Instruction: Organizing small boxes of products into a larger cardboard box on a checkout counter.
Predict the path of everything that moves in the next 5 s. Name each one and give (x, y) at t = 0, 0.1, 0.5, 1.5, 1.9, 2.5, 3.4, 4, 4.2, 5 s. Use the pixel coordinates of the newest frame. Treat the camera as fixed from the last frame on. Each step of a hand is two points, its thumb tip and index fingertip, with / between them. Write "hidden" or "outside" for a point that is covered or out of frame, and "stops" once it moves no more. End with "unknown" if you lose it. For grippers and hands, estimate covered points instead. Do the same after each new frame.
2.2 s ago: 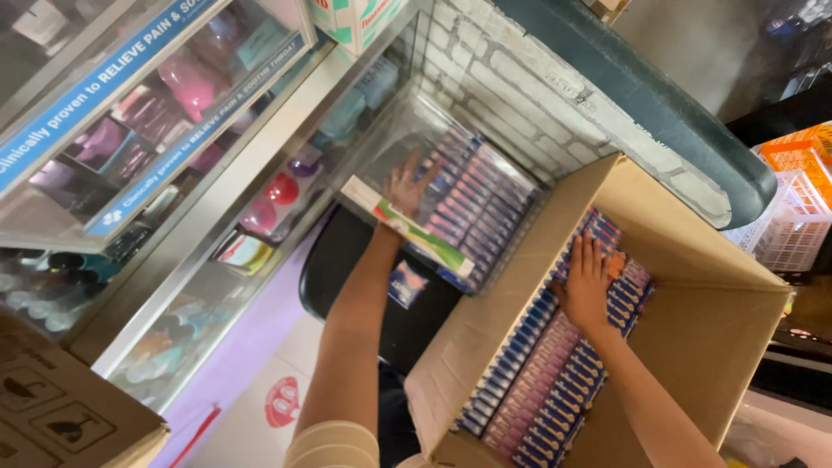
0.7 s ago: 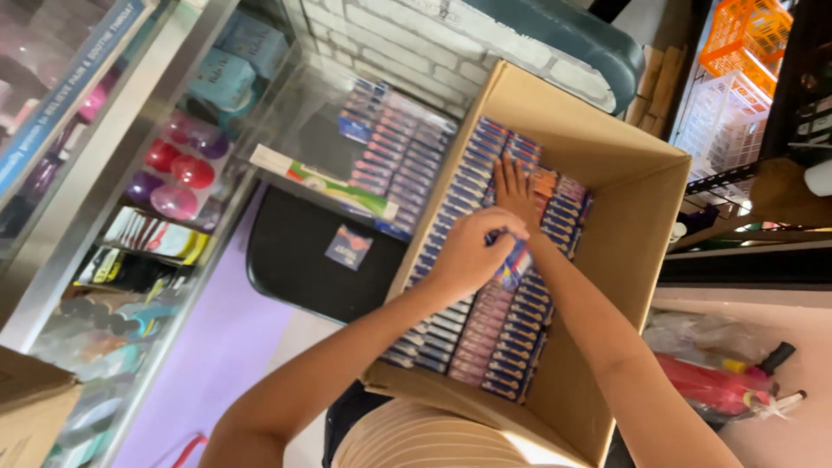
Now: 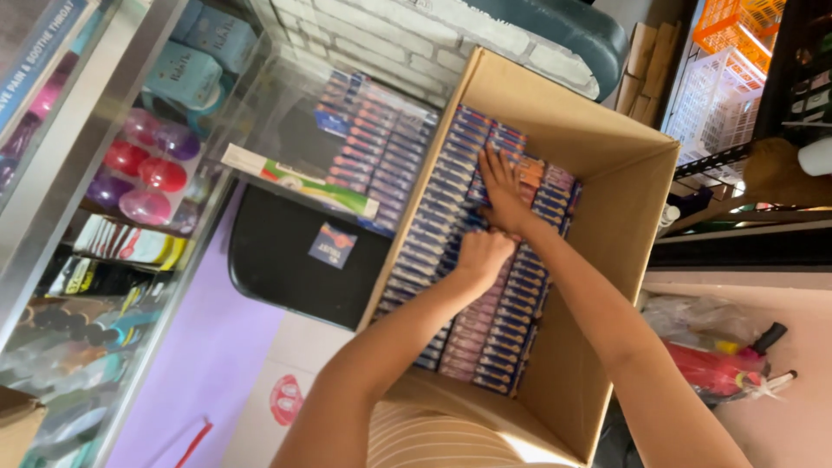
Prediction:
stack of small blue boxes: (482, 227) (479, 220) (484, 198) hidden hidden hidden hidden hidden hidden hidden
stack of small blue boxes: hidden hidden hidden hidden hidden (345, 130) (350, 132) (347, 142) (328, 150) (329, 209)
left hand: (509, 241)/(500, 250) (495, 240)/(492, 242) (486, 220)/(484, 216) (472, 212)/(470, 195) (421, 157)/(418, 151) (306, 207)/(299, 189) (346, 162)/(348, 128) (345, 147)/(342, 127) (316, 161)/(322, 134) (344, 219)/(301, 177)
right hand: (481, 212)/(484, 151) (479, 211)/(484, 151) (482, 199)/(481, 159) (493, 217)/(487, 183) (481, 212)/(482, 179) (478, 218)/(483, 183) stops

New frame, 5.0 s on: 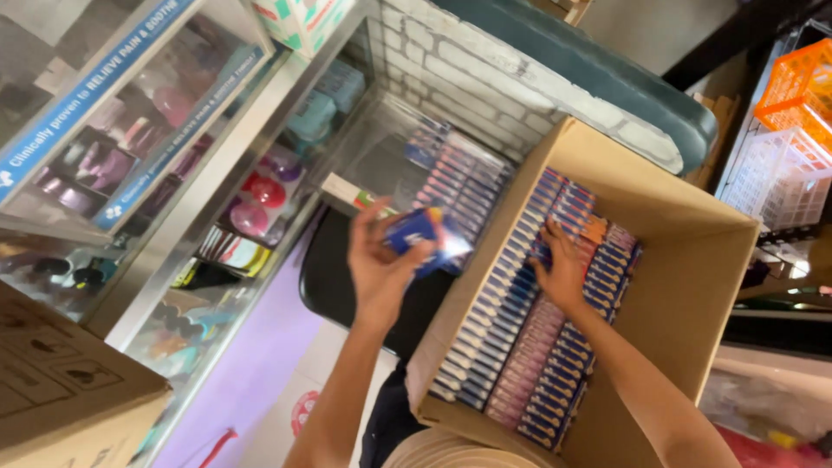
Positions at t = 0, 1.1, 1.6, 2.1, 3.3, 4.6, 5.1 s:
stack of small blue boxes: (426, 239) (548, 254) (555, 252) hidden hidden hidden hidden
left hand: (431, 249)/(396, 207) (539, 280)/(546, 274) (529, 257)/(546, 226) (586, 251)/(587, 234) (404, 191)/(413, 162) (418, 186)/(410, 159) (420, 183)/(409, 143)
right hand: (531, 259)/(543, 230) (547, 253)/(544, 236) (556, 264)/(566, 241) (529, 275)/(528, 247) (522, 272)/(535, 242) (520, 272)/(535, 242) (522, 280)/(533, 244)

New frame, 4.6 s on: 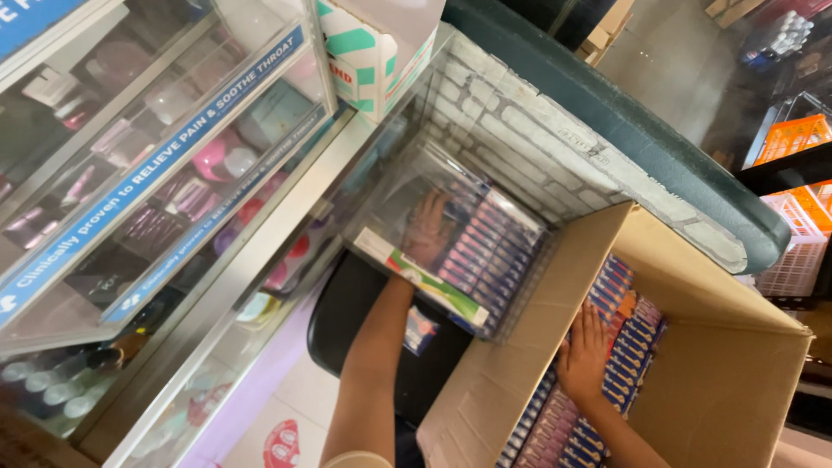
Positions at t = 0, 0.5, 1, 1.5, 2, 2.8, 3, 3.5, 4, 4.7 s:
stack of small blue boxes: (458, 208) (455, 204) (459, 200) (429, 226) (422, 264) (494, 405) (616, 437) (565, 347) (565, 333) (580, 324)
left hand: (451, 225)/(447, 196) (453, 221)/(446, 178) (457, 222)/(443, 168) (431, 250)/(412, 209) (426, 285)/(404, 257) (474, 398)/(473, 384) (616, 442)/(590, 424) (572, 331)/(571, 331) (581, 341)/(561, 317) (574, 348)/(573, 345)
right hand: (563, 335)/(581, 305) (565, 344)/(580, 309) (568, 343)/(583, 312) (569, 338)/(587, 306) (569, 333)/(586, 305) (567, 330)/(585, 299) (564, 330)/(579, 301) (560, 328)/(567, 293) (565, 325)/(567, 293) (572, 339)/(570, 303)

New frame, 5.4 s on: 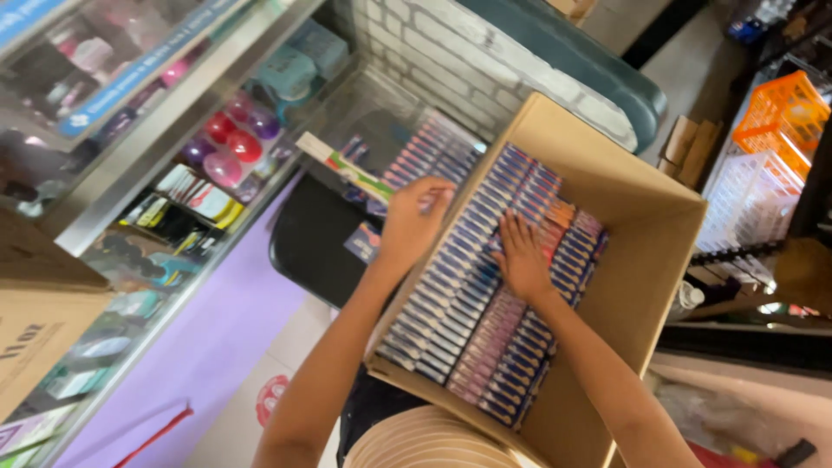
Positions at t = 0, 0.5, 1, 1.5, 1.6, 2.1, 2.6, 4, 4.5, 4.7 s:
stack of small blue boxes: (354, 194) (359, 199) (354, 207) (326, 232) (324, 214) (510, 270) (506, 252) hidden hidden hidden
left hand: (453, 192)/(453, 188) (346, 212)/(352, 194) (365, 214)/(355, 200) (299, 221)/(336, 208) (286, 201)/(337, 190) (534, 278)/(513, 245) (499, 276)/(498, 277) (502, 262)/(499, 260) (524, 230)/(528, 219) (414, 169)/(419, 161)
right hand: (493, 253)/(504, 217) (499, 251)/(509, 216) (493, 255)/(504, 222) (492, 254)/(503, 221) (493, 251)/(504, 218) (500, 244)/(504, 219) (498, 249)/(502, 221) (509, 269)/(523, 237) (489, 269)/(509, 236) (488, 266)/(506, 232)

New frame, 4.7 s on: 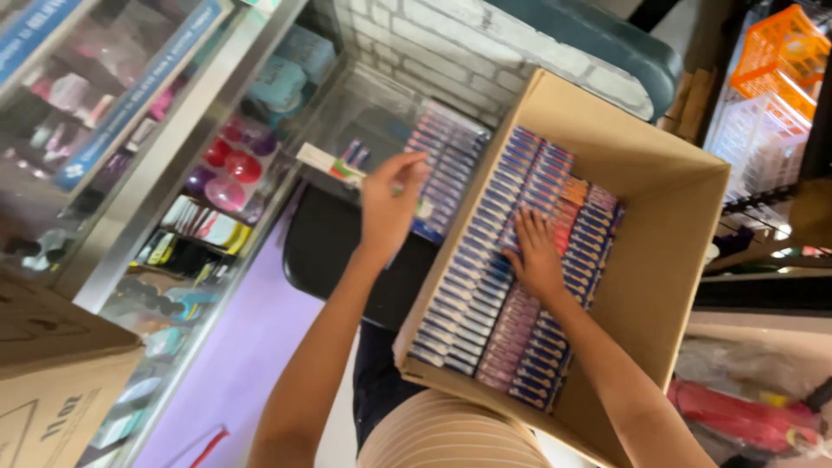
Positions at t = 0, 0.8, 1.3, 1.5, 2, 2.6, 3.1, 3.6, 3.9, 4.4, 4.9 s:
stack of small blue boxes: (355, 155) (355, 155) (340, 193) (325, 216) (383, 238) (520, 282) (520, 261) (522, 261) hidden hidden hidden
left hand: (423, 165)/(427, 155) (359, 195)/(354, 185) (361, 196)/(345, 179) (329, 212)/(325, 210) (410, 281)/(377, 224) (514, 309)/(514, 287) (507, 285)/(511, 258) (513, 269)/(510, 266) (513, 248)/(519, 237) (508, 244)/(508, 235) (507, 258)/(511, 227)
right hand: (504, 251)/(519, 214) (504, 255)/(518, 222) (505, 254)/(519, 221) (505, 254)/(519, 221) (504, 252)/(518, 219) (508, 256)/(514, 216) (520, 271)/(518, 221) (523, 282)/(518, 230) (529, 275)/(522, 235) (531, 264)/(515, 229) (508, 275)/(525, 217)

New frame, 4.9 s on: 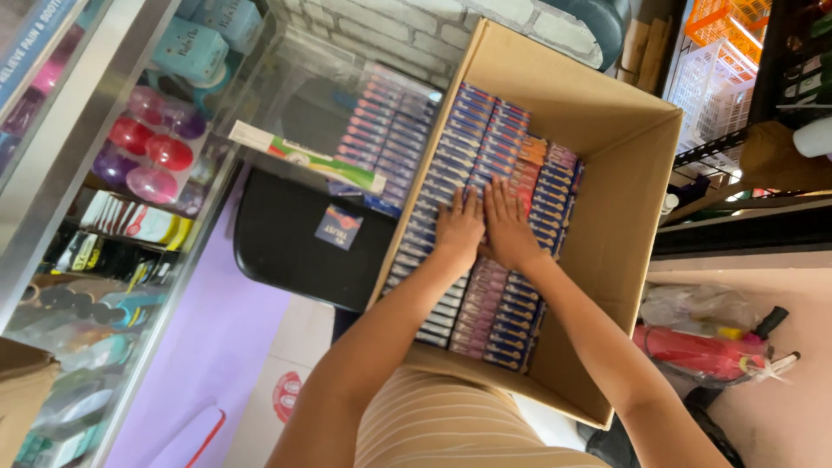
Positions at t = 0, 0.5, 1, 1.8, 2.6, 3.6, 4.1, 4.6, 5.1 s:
small blue Trust box: (339, 227) (339, 227) (339, 232) (338, 239) (483, 275) hidden hidden hidden hidden
small blue and pink box: (343, 189) (343, 189) (343, 189) (343, 189) (343, 189) (343, 189) (343, 189) (347, 200) (348, 211)
left hand: (476, 231)/(478, 198) (474, 224)/(471, 200) (328, 193)/(324, 179) (339, 250)/(318, 240) (484, 271)/(476, 264) (469, 242)/(473, 234) (426, 170)/(426, 160) (336, 209)/(317, 192) (349, 219)/(334, 214)
right hand: (478, 248)/(490, 186) (476, 240)/(482, 187) (464, 250)/(483, 193) (463, 248)/(483, 192) (481, 236)/(483, 191) (469, 254)/(477, 193) (459, 259)/(476, 195) stops

